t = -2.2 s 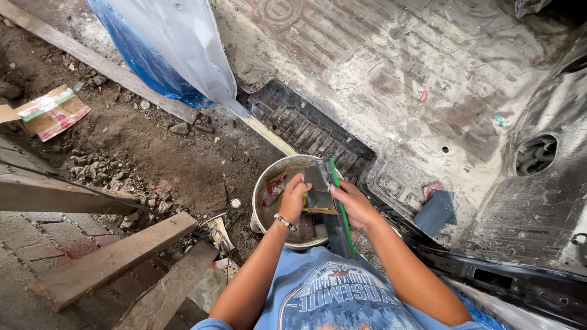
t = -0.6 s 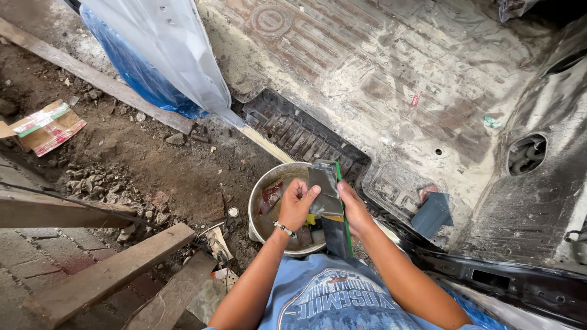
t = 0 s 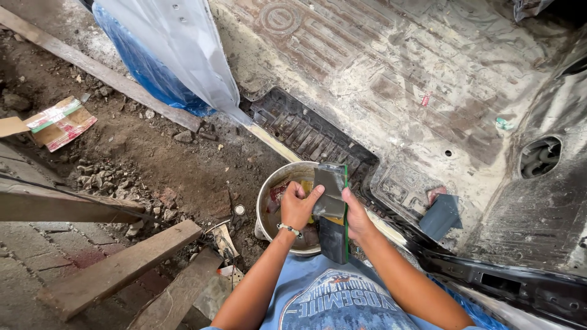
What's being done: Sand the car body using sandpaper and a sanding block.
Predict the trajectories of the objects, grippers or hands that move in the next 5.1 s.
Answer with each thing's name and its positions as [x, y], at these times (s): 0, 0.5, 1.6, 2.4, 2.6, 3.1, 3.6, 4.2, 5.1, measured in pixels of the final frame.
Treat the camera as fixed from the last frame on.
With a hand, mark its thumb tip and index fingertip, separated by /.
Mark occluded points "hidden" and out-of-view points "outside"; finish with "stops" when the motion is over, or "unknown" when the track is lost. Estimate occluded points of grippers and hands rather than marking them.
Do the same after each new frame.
green and black sanding block: [335, 220] [338, 218] [352, 214] [341, 217] [343, 216] [346, 223] [329, 222] [340, 215] [334, 212]
gray sandpaper with yellow backing: [329, 193] [337, 195] [306, 177] [318, 173] [315, 171] [326, 193] [318, 202] [308, 214] hidden
yellow cloth: [309, 218] [300, 212] [299, 204] [312, 210] [309, 207] [319, 212] [328, 204] [288, 198] [322, 188]
left hand: [320, 187]/[301, 199] [289, 182]/[288, 195] [295, 181]/[292, 188] [312, 189]/[307, 194] [309, 187]/[303, 192] [316, 187]/[310, 190] [332, 197]/[321, 189] [294, 200]/[297, 189] [325, 194]/[318, 187]
right hand: [348, 189]/[326, 188] [358, 183]/[336, 184] [378, 187]/[341, 177] [361, 187]/[328, 184] [361, 185]/[333, 181] [352, 192]/[335, 196] [339, 188]/[323, 189] [349, 185]/[334, 190] [329, 186]/[322, 187]

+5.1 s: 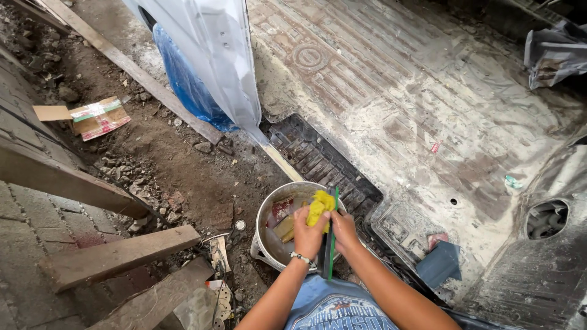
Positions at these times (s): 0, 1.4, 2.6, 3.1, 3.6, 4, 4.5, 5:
green and black sanding block: [329, 234] [314, 264] [344, 231] [336, 225] [356, 218] [345, 228] [339, 215] [273, 202]
gray sandpaper with yellow backing: hidden [299, 218] [324, 216] [314, 202] [306, 195] [301, 197] [324, 196] [258, 183]
yellow cloth: [320, 206] [323, 217] [315, 234] [301, 223] [263, 214] [288, 218] [309, 215] [245, 188]
left hand: [322, 212]/[317, 205] [332, 218]/[331, 210] [326, 222]/[321, 213] [310, 213]/[309, 207] [268, 201]/[269, 199] [295, 207]/[294, 203] [316, 202]/[317, 200] [263, 195]/[247, 159]
right hand: [328, 208]/[322, 208] [324, 217]/[317, 216] [349, 208]/[330, 206] [351, 201]/[327, 193] [372, 197]/[352, 187] [350, 202]/[335, 199] [327, 217]/[332, 188] [274, 174]/[268, 165]

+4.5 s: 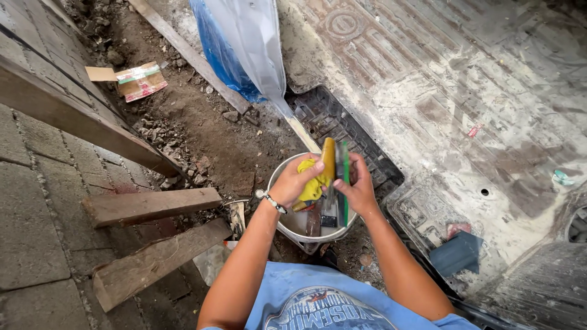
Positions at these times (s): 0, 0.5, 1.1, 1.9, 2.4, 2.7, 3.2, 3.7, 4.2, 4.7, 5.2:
green and black sanding block: [344, 183] [280, 165] [181, 121] [146, 41] outside outside outside outside outside outside outside
gray sandpaper with yellow backing: [328, 162] [266, 144] [167, 97] [120, 14] outside outside outside outside outside outside outside
yellow cloth: [311, 180] [251, 147] [166, 122] [127, 39] outside outside outside outside outside outside outside
left hand: [320, 167]/[322, 166] [267, 154]/[256, 118] [172, 121]/[168, 98] [136, 37]/outside outside outside outside outside outside outside outside
right hand: [331, 184]/[340, 157] [283, 137]/[280, 129] [167, 109]/[182, 93] [127, 26]/[137, 12] outside outside outside outside outside outside outside

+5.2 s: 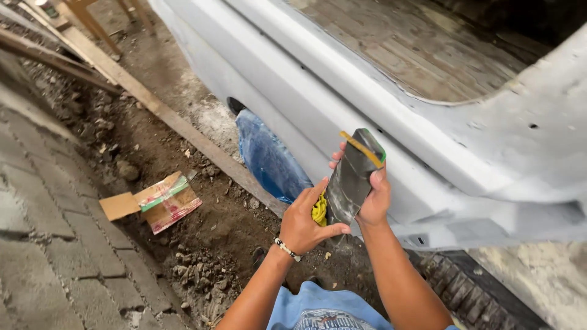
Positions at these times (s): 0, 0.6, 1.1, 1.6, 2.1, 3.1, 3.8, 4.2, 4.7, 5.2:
green and black sanding block: [361, 174] [477, 244] outside outside outside outside outside outside outside outside
gray sandpaper with yellow backing: [352, 182] [423, 242] outside outside outside outside outside outside outside outside
yellow cloth: [319, 210] [369, 242] [432, 316] outside outside outside outside outside outside outside
left hand: [348, 230]/[325, 179] [383, 270]/[381, 225] outside/[447, 309] outside outside outside outside outside outside outside
right hand: [377, 171]/[362, 139] [454, 242]/[487, 230] outside outside outside outside outside outside outside outside

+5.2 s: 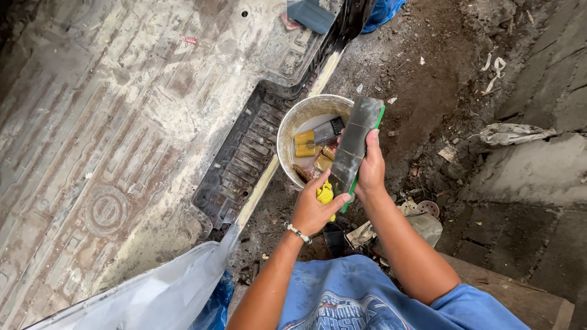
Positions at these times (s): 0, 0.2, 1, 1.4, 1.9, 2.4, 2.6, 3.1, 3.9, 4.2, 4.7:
green and black sanding block: [360, 154] [358, 157] [337, 184] [371, 160] [371, 155] [351, 165] [339, 115] [259, 245] outside outside outside
gray sandpaper with yellow backing: [353, 151] [351, 153] [331, 183] [365, 159] [363, 153] [337, 137] [334, 121] [259, 253] outside outside outside
yellow cloth: [325, 195] [323, 194] [316, 147] [334, 151] [353, 137] [375, 122] [361, 127] [205, 268] outside outside outside
left hand: [348, 197]/[327, 169] [346, 200]/[328, 174] [333, 139]/[325, 127] [343, 153]/[339, 135] [353, 155]/[350, 148] [379, 126]/[369, 121] [363, 136]/[344, 116] [207, 266]/[192, 276] outside outside outside
right hand: [376, 131]/[347, 130] [376, 134]/[351, 131] [333, 162]/[332, 144] [373, 143]/[367, 134] [374, 132]/[372, 123] [359, 128]/[348, 130] [337, 138]/[327, 146] [225, 240]/[229, 250] outside outside outside

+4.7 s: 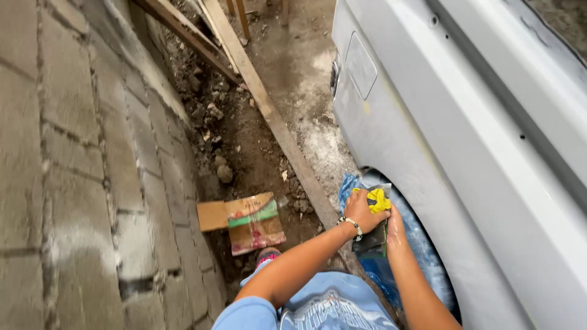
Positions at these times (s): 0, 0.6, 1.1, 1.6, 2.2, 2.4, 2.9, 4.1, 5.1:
green and black sanding block: [378, 231] [341, 136] [325, 83] [318, 80] outside outside [288, 46] [295, 31] [292, 38]
gray sandpaper with yellow backing: [371, 231] [332, 125] [317, 63] [314, 54] outside outside [289, 45] [298, 30] [295, 36]
yellow cloth: [377, 200] [344, 91] [325, 31] [330, 20] outside outside outside hidden [346, 48]
left hand: [388, 217]/[369, 196] [344, 101]/[340, 84] [322, 39]/[330, 23] [324, 26]/[337, 15] outside outside [333, 3]/[344, 9] outside [333, 46]/[342, 52]
right hand: [390, 201]/[376, 201] [361, 110]/[349, 108] [343, 67]/[333, 64] [343, 73]/[340, 68] outside outside [305, 48]/[306, 43] [301, 41]/[310, 35] [297, 48]/[306, 44]

